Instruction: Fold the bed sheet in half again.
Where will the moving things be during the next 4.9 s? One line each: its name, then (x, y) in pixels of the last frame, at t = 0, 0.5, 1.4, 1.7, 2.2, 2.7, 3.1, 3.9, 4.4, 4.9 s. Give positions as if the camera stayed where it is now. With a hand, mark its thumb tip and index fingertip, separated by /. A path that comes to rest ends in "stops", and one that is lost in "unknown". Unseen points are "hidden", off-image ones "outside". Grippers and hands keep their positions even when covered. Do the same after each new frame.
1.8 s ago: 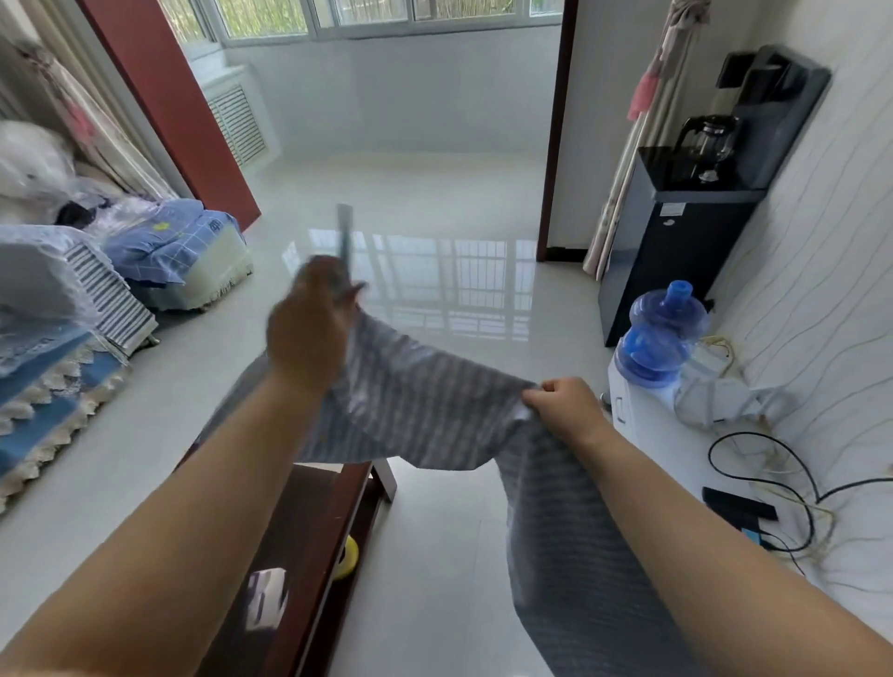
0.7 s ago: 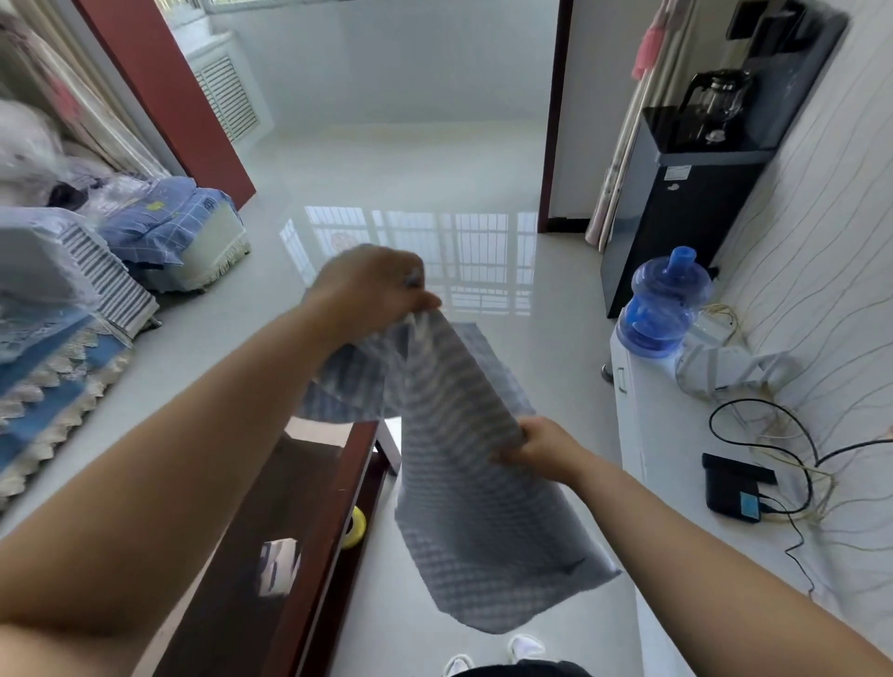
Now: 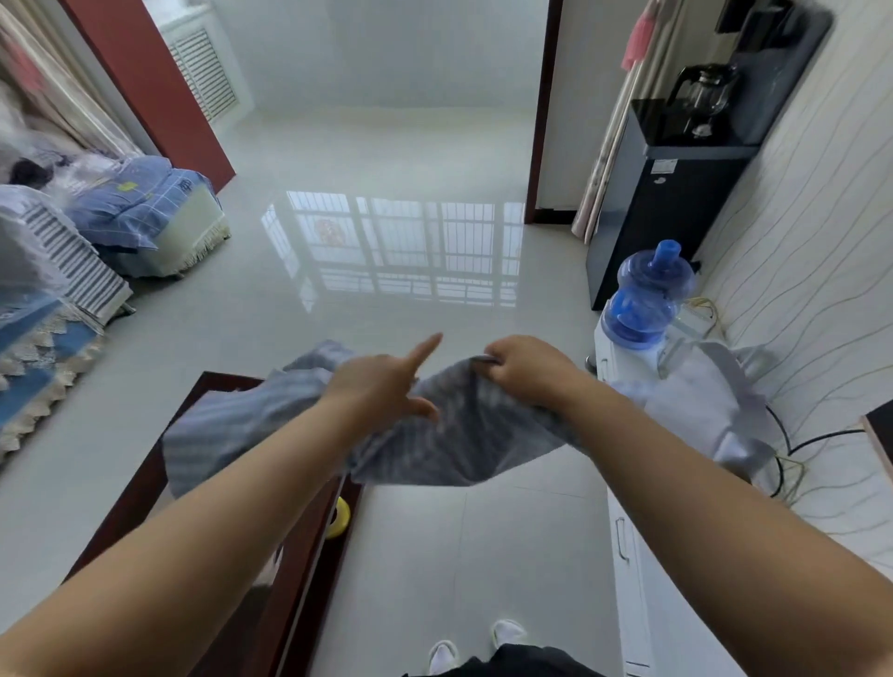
blue-gray checked bed sheet: (460, 426) (437, 486) (440, 462) (436, 463) (420, 471) (447, 496) (436, 487) (438, 496) (423, 476) (453, 456)
left hand: (439, 408)/(439, 326) (433, 396)/(405, 413) (383, 400)/(365, 420) (376, 396)/(373, 411) (380, 406)/(364, 433) (403, 446)/(390, 470) (378, 442)/(373, 469) (375, 452)/(359, 482) (369, 420)/(367, 443) (375, 414)/(369, 433)
right hand: (477, 362)/(486, 380) (510, 408)/(512, 387) (590, 356)/(538, 372) (522, 373)/(524, 373) (549, 446)/(563, 422) (583, 381)/(570, 384) (602, 402)/(609, 397) (566, 417)/(565, 378) (589, 424)/(593, 431) (620, 282)/(614, 293)

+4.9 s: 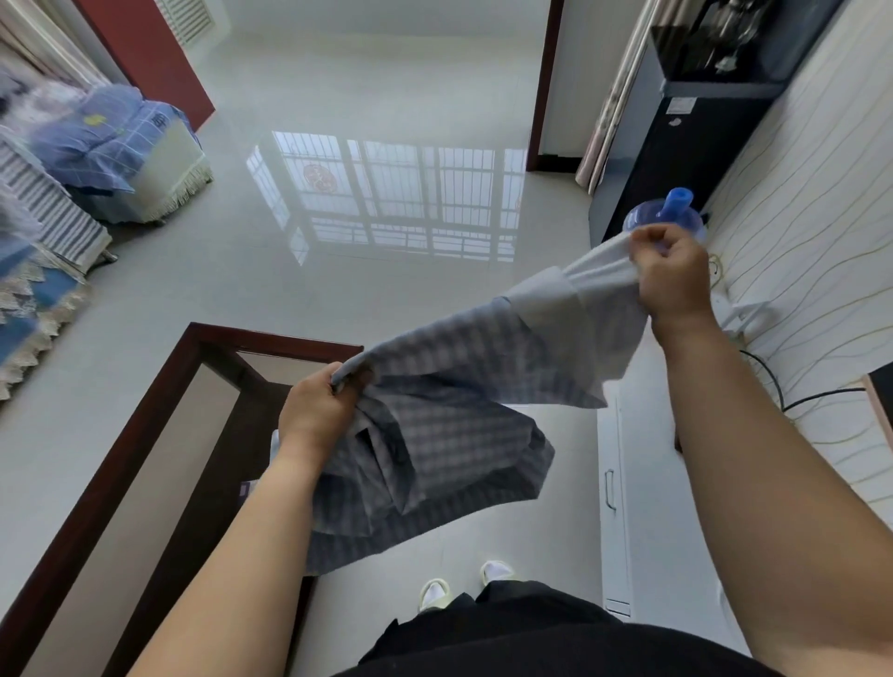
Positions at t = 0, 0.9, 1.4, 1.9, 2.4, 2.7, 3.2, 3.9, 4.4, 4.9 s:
blue-gray checked bed sheet: (446, 412) (409, 432) (429, 426) (460, 429) (464, 434) (422, 413) (429, 409) (427, 443) (448, 478) (451, 459)
left hand: (364, 367)/(359, 387) (363, 383)/(368, 409) (373, 383)/(386, 406) (412, 395)/(412, 421) (402, 396)/(395, 417) (347, 365)/(347, 379) (345, 387)/(336, 406) (373, 388)/(368, 408) (415, 420)/(378, 439) (408, 386)/(391, 408)
right hand: (635, 226)/(627, 239) (508, 417)/(502, 421) (495, 408)/(507, 420) (554, 351)/(550, 359) (562, 302)/(548, 312) (606, 297)/(588, 306) (613, 303)/(597, 327) (571, 346)/(577, 352) (589, 312)/(597, 318) (633, 298)/(626, 307)

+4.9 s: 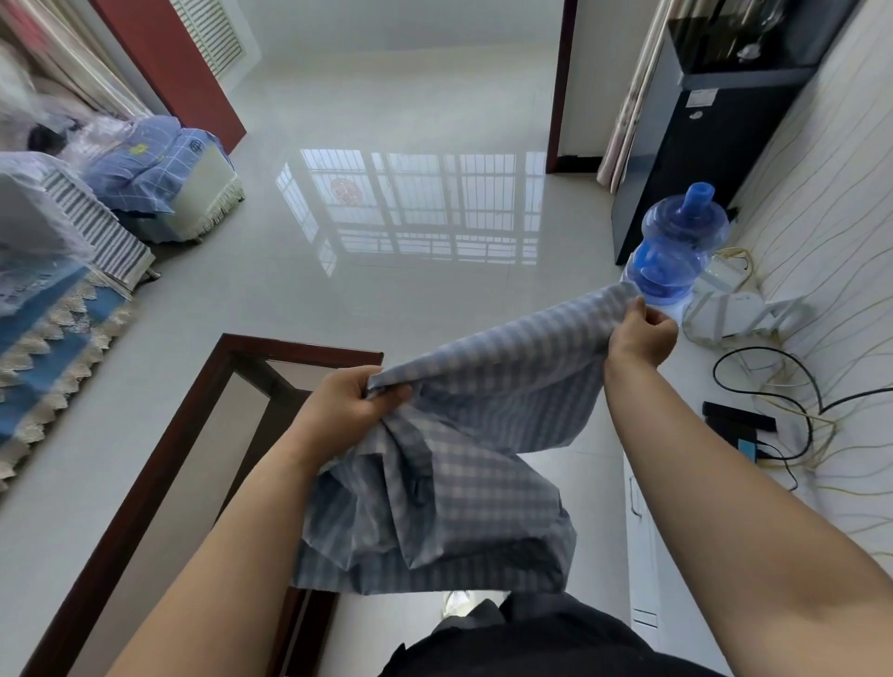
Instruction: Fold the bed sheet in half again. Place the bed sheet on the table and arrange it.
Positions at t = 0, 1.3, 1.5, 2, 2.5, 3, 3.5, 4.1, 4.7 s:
blue-gray checked bed sheet: (453, 461) (385, 472) (424, 457) (404, 414) (379, 457) (398, 466) (432, 444) (451, 422) (458, 383)
left hand: (408, 390)/(391, 410) (392, 377)/(368, 390) (360, 365)/(347, 336) (342, 329)/(330, 322) (406, 329)/(387, 321) (335, 287)/(308, 273) (398, 467)/(409, 499) (407, 484)/(425, 501) (345, 451)/(353, 470)
right hand: (637, 297)/(633, 307) (406, 397)/(389, 364) (469, 340)/(466, 339) (503, 438)/(500, 405) (385, 414)/(389, 428) (395, 414)/(396, 435) (406, 346)/(402, 370) (484, 279)/(503, 299) (502, 285)/(514, 287)

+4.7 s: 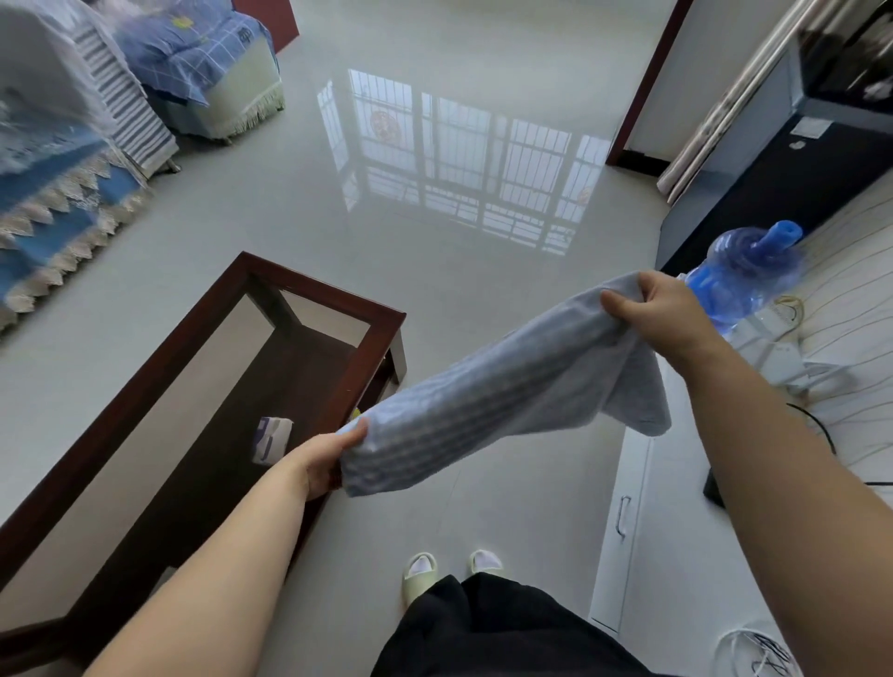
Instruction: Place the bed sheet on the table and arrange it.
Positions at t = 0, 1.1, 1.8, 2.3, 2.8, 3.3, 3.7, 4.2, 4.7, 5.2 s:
blue-gray checked bed sheet: (516, 384) (513, 463) (518, 407) (439, 449) (482, 321) (409, 427) (427, 484) (490, 409) (518, 404) (536, 392)
left hand: (375, 422)/(376, 441) (508, 405)/(502, 398) (509, 376)/(491, 368) (471, 377)/(448, 374) (379, 337)/(374, 352) (449, 340)/(441, 338) (419, 369)/(424, 365) (425, 391)/(394, 401) (328, 360)/(315, 377) (405, 376)/(378, 346)
right hand: (599, 292)/(608, 297) (508, 375)/(519, 366) (528, 353)/(517, 348) (490, 293)/(506, 283) (568, 130)/(580, 131) (457, 361)/(456, 326) (414, 383)/(419, 361) (444, 341)/(458, 337) (542, 290)/(554, 301) (548, 278)/(543, 288)

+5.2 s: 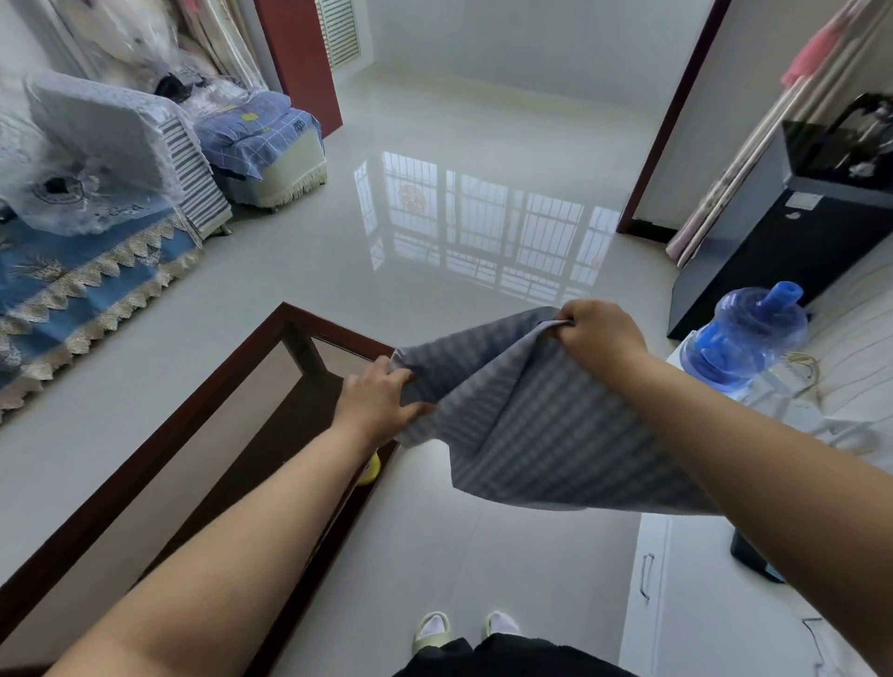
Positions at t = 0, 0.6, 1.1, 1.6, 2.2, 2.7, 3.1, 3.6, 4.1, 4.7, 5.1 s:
blue-gray checked bed sheet: (551, 419) (565, 435) (542, 423) (570, 410) (468, 379) (446, 350) (478, 424) (481, 388) (598, 438) (481, 480) (521, 466)
left hand: (434, 402)/(410, 377) (485, 409)/(474, 414) (428, 355)/(417, 357) (452, 380)/(451, 385) (488, 268)/(503, 276) (319, 236)/(335, 225) (323, 326)/(329, 307) (327, 349)/(352, 332) (499, 371)/(515, 378) (496, 410)/(536, 415) (437, 425)/(479, 444)
right hand: (559, 318)/(555, 327) (578, 296)/(578, 307) (602, 351)/(605, 357) (607, 319)/(602, 329) (558, 429)/(559, 426) (580, 375)/(579, 371) (596, 342)/(609, 338) (559, 328)/(577, 334) (524, 336)/(538, 333) (611, 324)/(549, 347) (533, 269)/(469, 309)

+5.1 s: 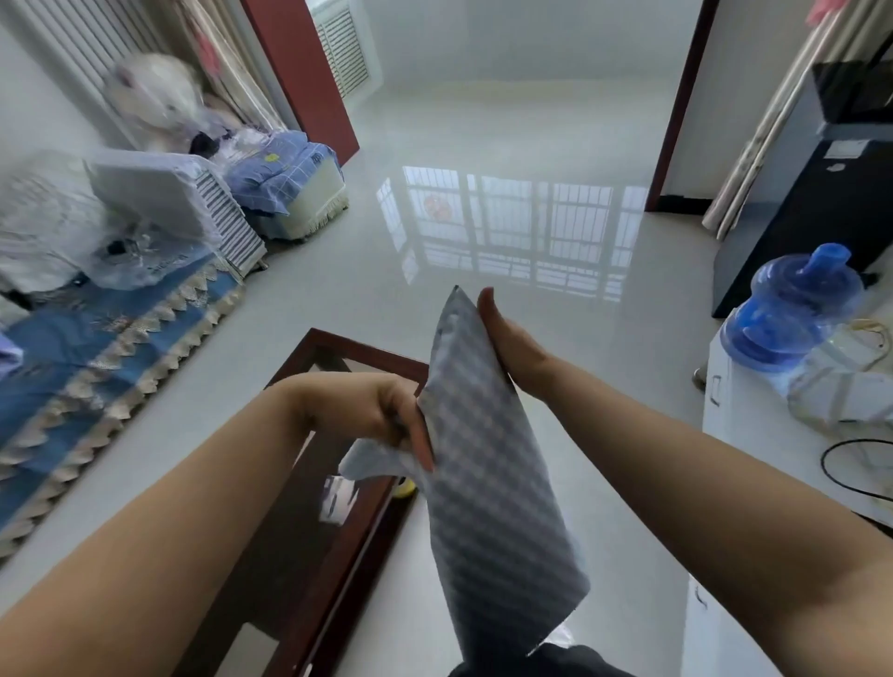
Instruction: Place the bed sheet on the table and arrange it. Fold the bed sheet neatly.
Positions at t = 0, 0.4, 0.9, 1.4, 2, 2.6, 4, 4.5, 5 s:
blue-gray checked bed sheet: (488, 482) (466, 465) (416, 418) (436, 438) (392, 475) (375, 465) (189, 415) (218, 432) (249, 437)
left hand: (407, 445)/(440, 463) (345, 410)/(386, 403) (358, 394)/(403, 373) (373, 406)/(380, 349) (374, 393)/(381, 398) (221, 486)/(256, 452) (136, 399)/(138, 384) (67, 447)/(104, 435) (215, 461)/(220, 443)
right hand: (478, 283)/(437, 326) (455, 327)/(475, 334) (472, 321)/(475, 322) (439, 297)/(466, 276) (371, 436)/(382, 417) (422, 314)/(445, 335) (236, 380)/(240, 376) (255, 341)/(272, 334) (277, 366)/(277, 359)

